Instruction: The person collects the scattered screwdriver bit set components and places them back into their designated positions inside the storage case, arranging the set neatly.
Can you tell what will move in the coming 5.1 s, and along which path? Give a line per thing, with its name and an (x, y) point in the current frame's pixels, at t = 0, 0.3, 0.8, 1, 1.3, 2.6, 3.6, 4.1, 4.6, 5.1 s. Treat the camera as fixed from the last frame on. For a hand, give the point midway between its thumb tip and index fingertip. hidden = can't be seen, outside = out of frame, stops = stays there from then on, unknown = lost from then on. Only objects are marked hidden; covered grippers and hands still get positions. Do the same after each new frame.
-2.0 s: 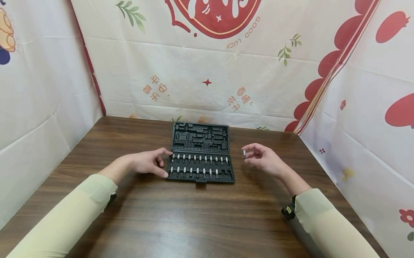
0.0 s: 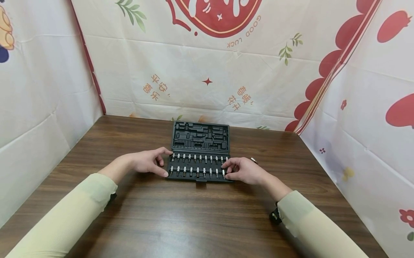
right hand: (231, 173) (232, 172) (232, 170) (231, 170) (231, 172) (233, 172) (254, 165) (260, 163) (268, 162) (264, 161)

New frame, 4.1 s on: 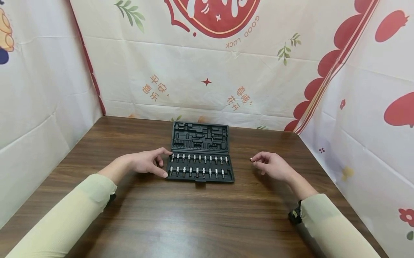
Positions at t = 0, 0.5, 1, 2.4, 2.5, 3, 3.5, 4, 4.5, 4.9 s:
silver screwdriver bit socket: (252, 160) (252, 160) (252, 160) (254, 161) (254, 160) (253, 153) (247, 152) (237, 157) (231, 167) (230, 170)
right hand: (259, 163) (267, 162) (263, 161) (260, 161) (260, 161) (258, 153) (253, 153) (243, 158) (238, 167) (237, 170)

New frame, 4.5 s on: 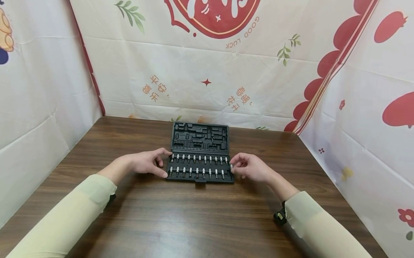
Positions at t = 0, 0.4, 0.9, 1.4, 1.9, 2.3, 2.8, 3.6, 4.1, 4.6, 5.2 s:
right hand: (238, 167) (237, 171) (236, 172) (237, 172) (237, 172) (236, 172) (235, 172) (236, 172) (240, 162) (248, 129) (238, 122)

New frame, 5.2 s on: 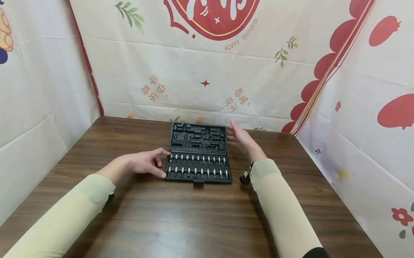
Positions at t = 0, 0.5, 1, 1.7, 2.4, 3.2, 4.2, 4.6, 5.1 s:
left hand: (174, 164) (174, 164) (174, 164) (175, 164) (175, 164) (174, 164) (176, 136) (184, 145) (185, 154)
right hand: (236, 123) (237, 121) (239, 120) (240, 121) (238, 127) (237, 136) (236, 143) (232, 147) (230, 155)

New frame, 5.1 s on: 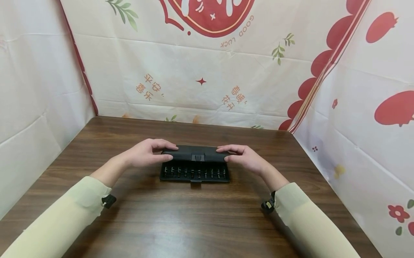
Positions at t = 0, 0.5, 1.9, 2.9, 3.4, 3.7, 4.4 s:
right hand: (227, 155) (227, 163) (223, 172) (223, 173) (219, 171) (208, 171) (204, 170)

